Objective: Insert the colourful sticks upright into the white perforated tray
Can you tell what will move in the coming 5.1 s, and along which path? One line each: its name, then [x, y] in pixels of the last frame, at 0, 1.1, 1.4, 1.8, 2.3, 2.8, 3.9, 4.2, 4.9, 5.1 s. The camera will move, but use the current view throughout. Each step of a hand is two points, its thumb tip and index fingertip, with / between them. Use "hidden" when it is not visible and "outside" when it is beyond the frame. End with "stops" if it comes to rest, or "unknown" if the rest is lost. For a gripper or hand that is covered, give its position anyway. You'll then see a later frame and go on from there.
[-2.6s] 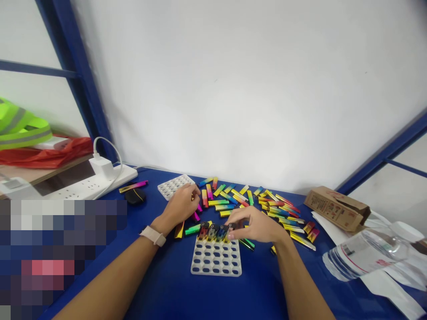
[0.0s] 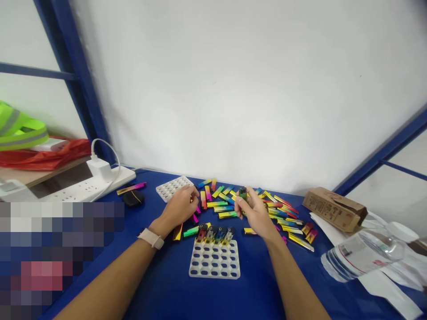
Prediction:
white perforated tray: [215, 257] [215, 257] [215, 257] [215, 257] [215, 257] [215, 257] [220, 231] stops
green and gold stick: [242, 199] [246, 205] [243, 214] [239, 226] [236, 230] [236, 234] [238, 217] stops
green and gold stick: hidden hidden hidden hidden hidden hidden hidden [252, 213] [248, 201] [250, 195]
right hand: [238, 196]/[238, 198] [247, 193]/[241, 206] unknown

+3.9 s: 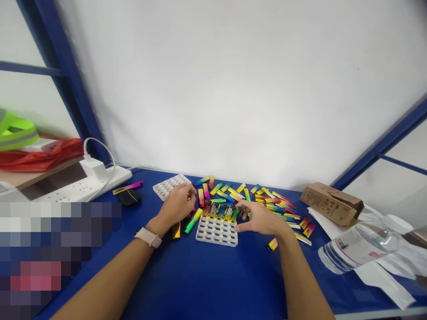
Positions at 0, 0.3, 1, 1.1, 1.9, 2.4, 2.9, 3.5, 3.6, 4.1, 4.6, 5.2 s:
green and gold stick: hidden [249, 210] [246, 198] [248, 192] [256, 190] [250, 188] [250, 198] [245, 192] [246, 196] [217, 209] [210, 211] [208, 211]
left hand: [192, 195]/[196, 196] [192, 195]/[196, 196] [192, 195]/[197, 195] [193, 195]/[197, 195] [194, 196]/[198, 197] [195, 196]/[199, 197] [194, 196]/[199, 197] [195, 196]/[198, 197] [195, 196]/[198, 197] [194, 196]/[198, 197] [199, 198]/[200, 199] [193, 203]/[209, 199]
right hand: [237, 230]/[236, 212] [248, 212]/[249, 212] [245, 199]/[245, 203] [245, 193]/[243, 194] [249, 188]/[246, 188] [248, 187]/[245, 191] [248, 186]/[248, 204] [245, 190]/[238, 190] [239, 194]/[236, 189] [212, 211]/[215, 204] [204, 214]/[210, 211] [201, 212]/[207, 211]

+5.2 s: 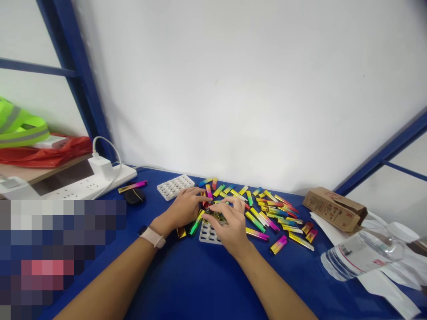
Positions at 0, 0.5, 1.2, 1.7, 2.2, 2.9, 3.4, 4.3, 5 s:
red and gold stick: [206, 205] [205, 204] [209, 188] [219, 200] [253, 195] [261, 201] [246, 205] [220, 211] [219, 214]
left hand: [196, 203]/[212, 200] [201, 202]/[208, 204] [212, 192]/[214, 184] [223, 205]/[225, 197] [222, 216]/[223, 205] [217, 233]/[216, 203] [213, 247]/[215, 209] [209, 200]/[207, 209] [205, 213]/[203, 214]
right hand: [205, 213]/[211, 211] [215, 209]/[214, 209] [229, 202]/[226, 193] [223, 203]/[222, 195] [257, 193]/[243, 196] [266, 191]/[255, 206] unknown

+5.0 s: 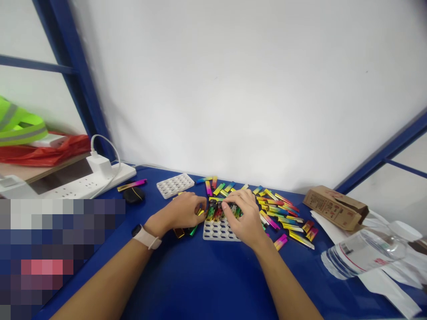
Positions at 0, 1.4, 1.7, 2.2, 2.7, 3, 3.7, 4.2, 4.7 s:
green and gold stick: [197, 223] [213, 186] [221, 195] [248, 198] [253, 195] [249, 200] [250, 199] [227, 205] [224, 209]
left hand: [204, 212]/[203, 213] [211, 192]/[210, 185] [218, 199]/[214, 193] [221, 218]/[222, 192] [218, 218]/[219, 201] [217, 218]/[217, 200] [217, 219]/[218, 201] [217, 218]/[218, 205] [217, 219]/[217, 206]
right hand: [226, 204]/[224, 206] [227, 201]/[224, 198] [226, 202]/[223, 186] [246, 188]/[247, 195] [248, 187]/[240, 190] [253, 188]/[242, 196] [255, 188]/[245, 194] [226, 204]/[225, 203] [225, 206]/[224, 205]

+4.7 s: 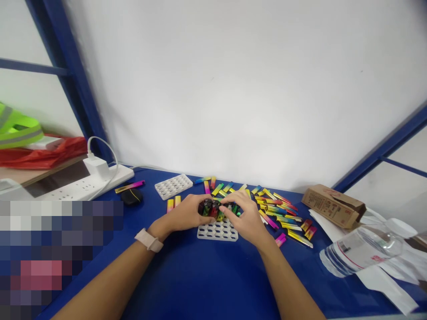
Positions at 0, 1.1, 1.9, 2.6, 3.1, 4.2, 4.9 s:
white perforated tray: [218, 227] [217, 227] [218, 227] [217, 226] [212, 218] stops
red and gold stick: hidden [240, 201] [249, 196] [256, 187] [252, 193] [246, 194] [224, 203]
left hand: [216, 220]/[216, 207] [216, 219]/[216, 202] [217, 219]/[216, 201] [215, 218]/[215, 200] [208, 209]/[208, 198] [210, 212]/[210, 199] [209, 212]/[211, 201]
right hand: [223, 206]/[222, 206] [244, 203]/[243, 203] [247, 196]/[249, 195] [256, 185]/[249, 187] [255, 184]/[246, 197] [240, 191]/[241, 194] [226, 205]/[225, 200]

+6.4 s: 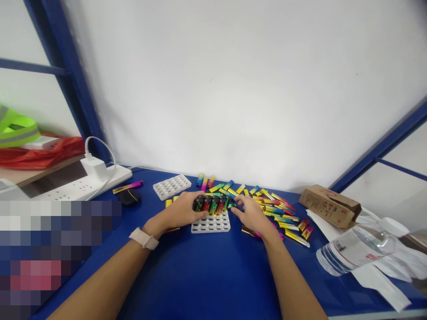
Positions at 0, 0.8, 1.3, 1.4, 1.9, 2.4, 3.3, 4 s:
green and gold stick: [234, 204] [245, 198] [248, 191] [245, 194] [248, 197] [244, 197] [227, 207] [227, 207]
magenta and gold stick: [251, 232] [251, 232] [251, 232] [251, 232] [251, 232] [251, 232] [251, 232] [241, 226]
right hand: [234, 208]/[234, 203] [246, 186]/[245, 190] [242, 187]/[238, 191] [245, 185]/[239, 195] [248, 187]/[246, 202] [242, 189]/[240, 196] [236, 198]/[237, 201] [239, 222]/[242, 220]

